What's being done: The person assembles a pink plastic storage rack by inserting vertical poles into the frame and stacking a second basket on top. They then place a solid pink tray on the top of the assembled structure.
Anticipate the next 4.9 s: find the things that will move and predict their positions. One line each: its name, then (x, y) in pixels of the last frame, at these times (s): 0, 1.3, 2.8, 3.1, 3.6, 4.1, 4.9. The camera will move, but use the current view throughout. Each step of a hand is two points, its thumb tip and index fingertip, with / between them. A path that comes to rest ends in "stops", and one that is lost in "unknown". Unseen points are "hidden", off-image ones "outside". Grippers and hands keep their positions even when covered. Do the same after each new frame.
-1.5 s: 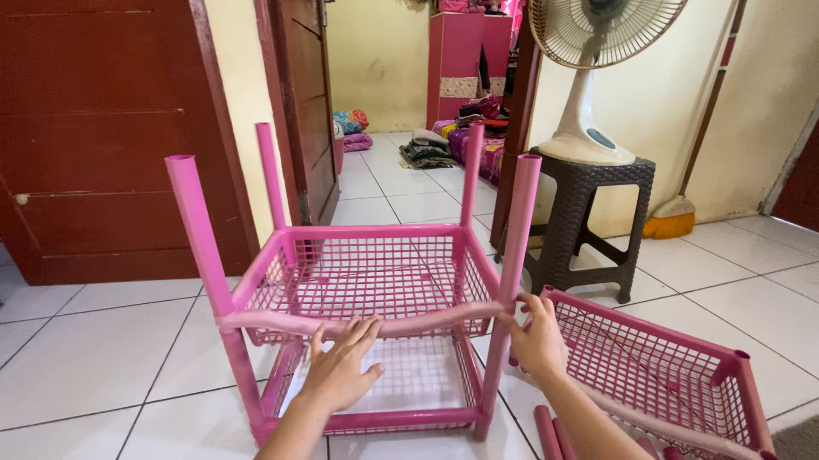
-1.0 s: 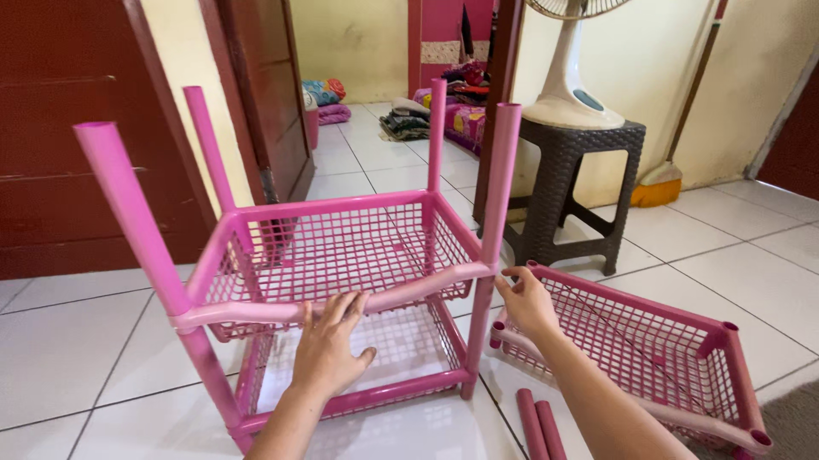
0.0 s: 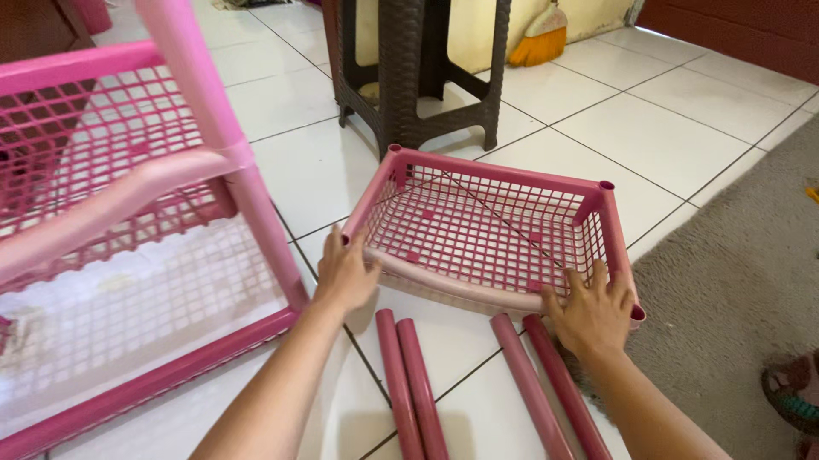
pink plastic rack frame: (115, 230) (115, 230) (115, 230) (115, 230) (115, 230) outside outside
pink mesh basket: (486, 233) (652, 71) hidden hidden hidden hidden hidden
left hand: (382, 260)/(361, 228) (381, 116)/(369, 136) unknown
right hand: (546, 288)/(568, 270) outside outside outside outside outside unknown

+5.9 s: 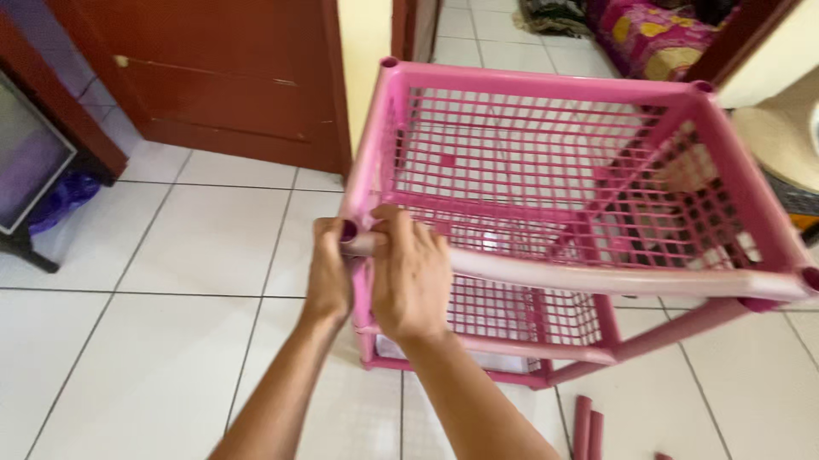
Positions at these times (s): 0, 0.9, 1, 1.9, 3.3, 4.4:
pink plastic rack frame: (493, 307) (501, 321) (512, 322) (526, 327) (538, 324) (562, 307)
pink mesh basket: (557, 179) (596, 197) (611, 194) (611, 200) (582, 189) (563, 175)
left hand: (332, 220)/(351, 229) (762, 330)/(754, 284) (810, 317)/(796, 276) (796, 304)/(762, 287) (767, 328)/(737, 326) (556, 325)/(537, 286)
right hand: (379, 237)/(372, 220) (818, 329)/(771, 296) (809, 328)/(759, 299) (749, 329)/(756, 299) (773, 266)/(736, 246) (708, 259)/(707, 221)

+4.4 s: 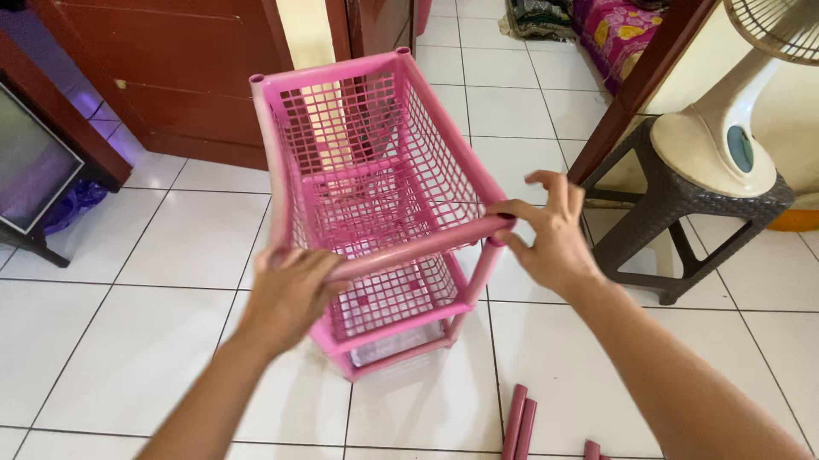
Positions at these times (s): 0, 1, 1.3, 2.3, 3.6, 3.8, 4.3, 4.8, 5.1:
pink plastic rack frame: (384, 275) (368, 273) (363, 274) (359, 282) (349, 286) (344, 279) stops
pink mesh basket: (365, 172) (355, 157) (354, 161) (364, 175) (377, 206) (373, 197) (368, 191) (366, 190) (359, 198)
left hand: (353, 282)/(346, 255) (294, 259)/(290, 235) (297, 262)/(294, 235) (283, 254)/(292, 253) (335, 279)/(321, 284) (310, 272)/(299, 261) (304, 268)/(289, 254) (303, 267)/(287, 258) (298, 276)/(284, 259)
right hand: (503, 237)/(494, 206) (452, 253)/(456, 242) (452, 259)/(457, 248) (453, 260)/(454, 262) (521, 237)/(524, 205) (519, 242)/(525, 203) (512, 241)/(529, 221) (514, 241)/(535, 219) (496, 257)/(521, 221)

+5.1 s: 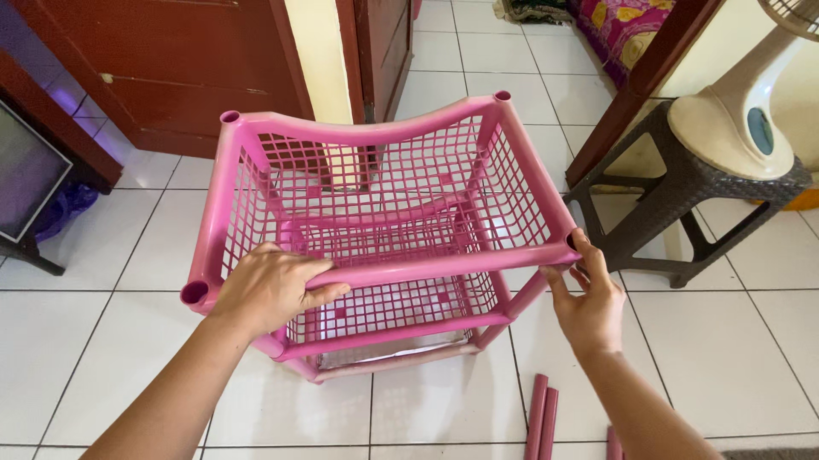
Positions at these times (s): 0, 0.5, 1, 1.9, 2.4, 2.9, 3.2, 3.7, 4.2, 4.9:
pink plastic rack frame: (390, 296) (384, 298) (391, 298) (322, 301) (322, 301) (322, 301) (322, 301) (322, 301) (322, 301) (399, 294)
pink mesh basket: (377, 198) (370, 210) (356, 211) (420, 259) (420, 259) (420, 259) (420, 259) (420, 259) (420, 259) (343, 245)
pink plastic pole: (613, 445) (613, 445) (613, 445) (613, 445) (613, 445) (661, 434) (689, 416) outside outside (673, 171)
left hand: (345, 295)/(323, 273) (342, 305)/(327, 288) (333, 301)/(322, 275) outside/(587, 459) outside outside/(558, 448) outside/(560, 437) (593, 404)/(591, 360) (521, 304)/(510, 262) (515, 287)/(512, 274)
right hand: (546, 268)/(574, 231) (581, 212)/(572, 230) (571, 216)/(559, 236) outside outside outside outside/(640, 457) (679, 400)/(691, 382) (795, 201)/(788, 207) (592, 198)/(611, 217)

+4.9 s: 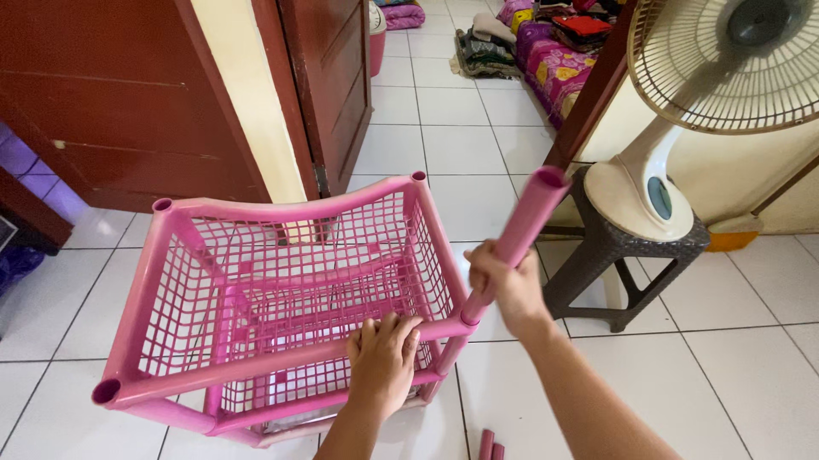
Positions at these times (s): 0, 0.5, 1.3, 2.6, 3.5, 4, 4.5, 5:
pink plastic rack frame: (314, 345) (311, 341) (313, 337) (312, 289) (316, 278) (335, 299) (351, 315) (308, 300)
pink mesh basket: (292, 287) (287, 292) (285, 293) (289, 242) (295, 219) (321, 257) (343, 289) (269, 251)
pink plastic pole: (514, 243) (503, 252) (501, 265) (355, 304) (276, 288) (321, 331) (358, 367) (199, 360)
pink plastic pole: (498, 452) (498, 452) (498, 452) (498, 452) (498, 452) (498, 452) (520, 455) (576, 280)
left hand: (419, 334)/(421, 321) (420, 335)/(421, 321) (424, 336)/(418, 318) (328, 306)/(329, 323) (443, 300)/(419, 249) unknown
right hand: (470, 258)/(483, 275) (469, 260)/(482, 262) (474, 241)/(480, 260) (492, 370)/(475, 328) outside/(543, 439) outside outside/(525, 457) (561, 289)/(564, 276)

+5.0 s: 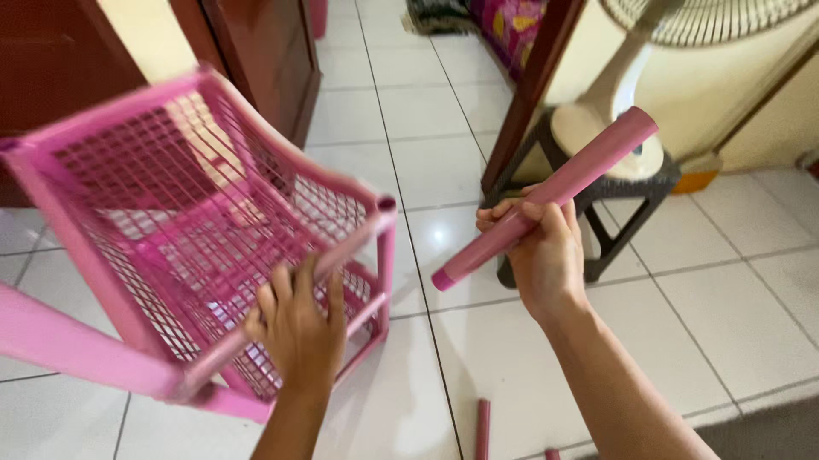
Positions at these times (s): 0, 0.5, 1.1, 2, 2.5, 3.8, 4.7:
pink plastic rack frame: (250, 275) (205, 280) (210, 277) (209, 271) (205, 260) (219, 295) (219, 295)
pink mesh basket: (198, 224) (178, 215) (188, 213) (194, 202) (193, 199) (193, 226) (193, 226)
pink plastic pole: (83, 351) outside outside outside outside hidden (102, 319)
pink plastic pole: (546, 198) (445, 158) (404, 187) (411, 207) (423, 215) (289, 281) (289, 281)
pink plastic pole: (482, 431) (482, 431) (482, 431) (482, 431) (482, 431) (482, 431) (510, 279)
left hand: (339, 278)/(314, 257) (284, 312)/(279, 297) (261, 319)/(260, 305) (351, 303)/(325, 295) (351, 303)/(326, 297) outside/(471, 457) (482, 251)/(466, 204)
right hand: (528, 211)/(532, 195) (398, 156)/(416, 180) (334, 191)/(355, 212) (326, 185)/(356, 200) (342, 171)/(351, 196) (491, 459)/(505, 447) (486, 270)/(482, 272)

